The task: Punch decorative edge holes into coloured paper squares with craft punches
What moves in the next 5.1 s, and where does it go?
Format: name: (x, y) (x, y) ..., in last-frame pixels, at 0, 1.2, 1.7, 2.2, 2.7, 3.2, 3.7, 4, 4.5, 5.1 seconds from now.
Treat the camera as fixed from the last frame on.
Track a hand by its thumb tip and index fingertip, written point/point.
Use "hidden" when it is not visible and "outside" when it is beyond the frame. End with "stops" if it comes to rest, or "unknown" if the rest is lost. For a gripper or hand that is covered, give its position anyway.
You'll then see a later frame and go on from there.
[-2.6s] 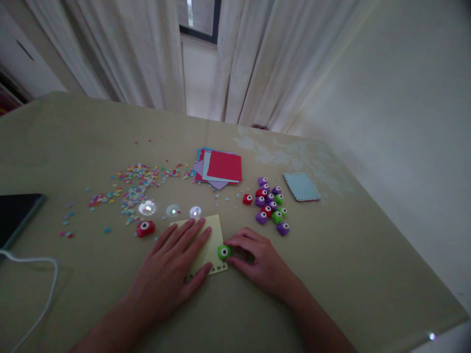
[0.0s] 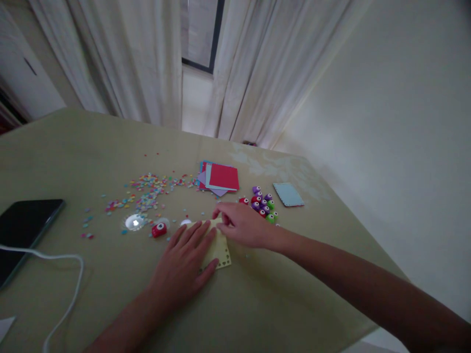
red craft punch: (159, 230) (238, 238) (235, 235) (233, 241) (230, 241) (230, 240) (230, 241) (230, 242) (229, 243) (226, 245)
right hand: (219, 224)/(213, 220) (231, 242)/(236, 229) (231, 242)/(232, 233) (232, 246)/(230, 236) (230, 247)/(227, 239) (231, 246)/(226, 237) (230, 247)/(226, 238) (230, 248)/(226, 238) (227, 243)/(230, 236) (225, 246)/(237, 241)

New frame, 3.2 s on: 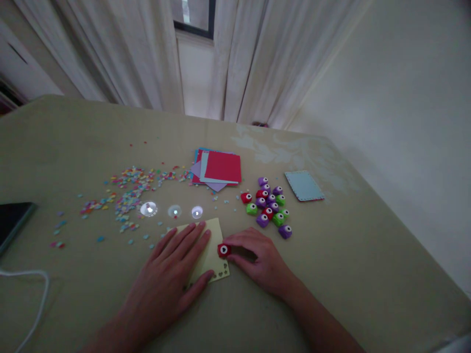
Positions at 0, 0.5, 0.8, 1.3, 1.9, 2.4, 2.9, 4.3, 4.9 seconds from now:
yellow paper square: (203, 253) (204, 253) (204, 253) (206, 247) (211, 248) (210, 245) (211, 245) (214, 277) (207, 274)
red craft punch: (224, 250) (224, 252) (224, 253) (222, 254) (217, 255) (218, 255) (220, 258) (138, 221) (138, 221)
bunch of colourful craft punches: (269, 202) (269, 202) (269, 202) (269, 202) (269, 202) (269, 202) (269, 202) (268, 207) (275, 213)
purple craft punch: (286, 231) (286, 231) (286, 231) (286, 231) (286, 231) (286, 231) (286, 231) (286, 231) (293, 243)
green craft punch: (279, 220) (279, 220) (279, 220) (279, 220) (279, 220) (279, 220) (279, 220) (279, 220) (281, 231)
left hand: (208, 269)/(212, 233) (207, 269)/(212, 232) (208, 269)/(212, 232) (208, 268)/(212, 234) (209, 268)/(214, 235) (211, 269)/(214, 236) (210, 270)/(213, 236) (227, 288)/(242, 256) (282, 241)/(274, 198)
right hand: (225, 256)/(220, 245) (225, 258)/(220, 247) (225, 259)/(221, 247) (221, 253)/(227, 240) (221, 253)/(235, 247) (218, 254)/(236, 245) (221, 250)/(240, 243) (272, 181)/(268, 173) (279, 184)/(262, 191)

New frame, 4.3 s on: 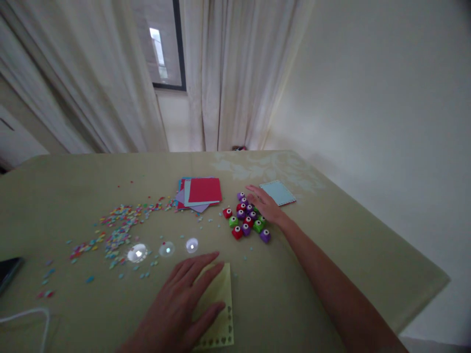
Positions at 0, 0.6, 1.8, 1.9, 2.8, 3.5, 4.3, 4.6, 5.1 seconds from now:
yellow paper square: (210, 302) (203, 301) (203, 301) (203, 301) (194, 288) (206, 280) (199, 272) (201, 270) (202, 270)
bunch of colourful craft punches: (247, 217) (251, 220) (160, 238) (156, 237) (141, 227) stops
purple craft punch: (265, 235) (271, 243) (184, 245) (180, 244) hidden (226, 255) (232, 244) (231, 247) (232, 249)
green craft punch: (258, 227) (260, 235) (171, 249) (166, 247) hidden (156, 242) stops
left hand: (217, 298)/(225, 263) (264, 245)/(251, 208) (182, 245)/(156, 221) (176, 243)/(152, 219) (173, 239)/(175, 226) (206, 280)/(208, 249) (201, 270)/(198, 248) (202, 267)/(195, 245) (204, 268)/(197, 243)
right hand: (245, 193)/(243, 188) (249, 194)/(240, 204) (132, 216)/(140, 226) (134, 205)/(137, 219) (208, 303)/(196, 280) (222, 261)/(217, 250) (232, 244)/(226, 241) (231, 249)/(225, 243) (232, 255)/(229, 243)

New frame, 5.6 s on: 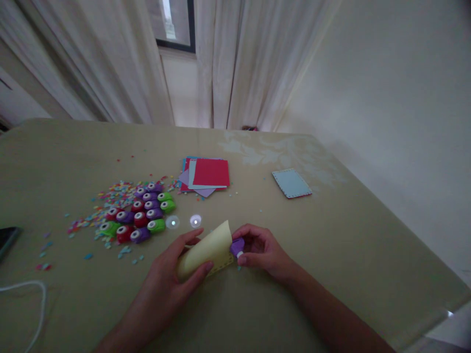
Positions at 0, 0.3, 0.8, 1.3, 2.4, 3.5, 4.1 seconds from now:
purple craft punch: (238, 248) (227, 249) (225, 240) (226, 242) (226, 243) (245, 204) (247, 203)
green craft punch: (168, 206) (168, 206) (168, 206) (168, 206) (168, 206) (168, 206) (200, 206)
left hand: (207, 258)/(200, 232) (205, 256)/(202, 231) (207, 263)/(210, 241) stops
right hand: (236, 263)/(234, 239) (218, 257)/(227, 242) (224, 244)/(224, 234) (226, 247)/(222, 239) (213, 246)/(232, 238) (233, 202)/(239, 204) (197, 210)/(191, 206)

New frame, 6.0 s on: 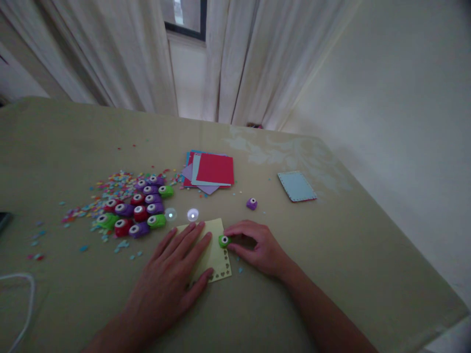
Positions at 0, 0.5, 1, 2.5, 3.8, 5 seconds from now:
green craft punch: (224, 241) (224, 242) (224, 240) (236, 200) stops
green craft punch: (157, 222) (157, 222) (157, 222) (157, 222) (225, 231) (223, 235)
right hand: (227, 246)/(222, 237) (227, 246)/(223, 237) (223, 243)/(227, 231) (226, 208)/(236, 207) (225, 234)/(224, 226) (227, 238)/(223, 231)

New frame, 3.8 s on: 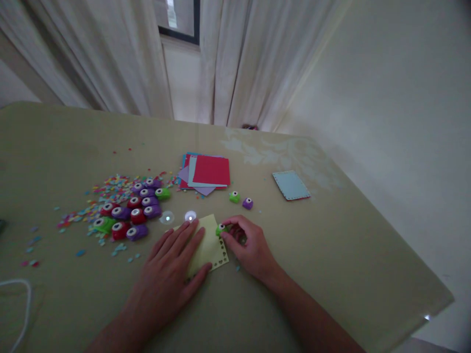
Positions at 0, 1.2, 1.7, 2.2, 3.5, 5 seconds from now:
green craft punch: (222, 230) (220, 235) (220, 234) (220, 235) (234, 215) (237, 205)
purple craft punch: (137, 232) (137, 232) (137, 232) (137, 232) (137, 232) (232, 232)
right hand: (222, 234)/(221, 226) (224, 237)/(219, 231) (224, 233)/(223, 224) (214, 235)/(223, 226) (226, 211)/(238, 216) (229, 238)/(229, 221)

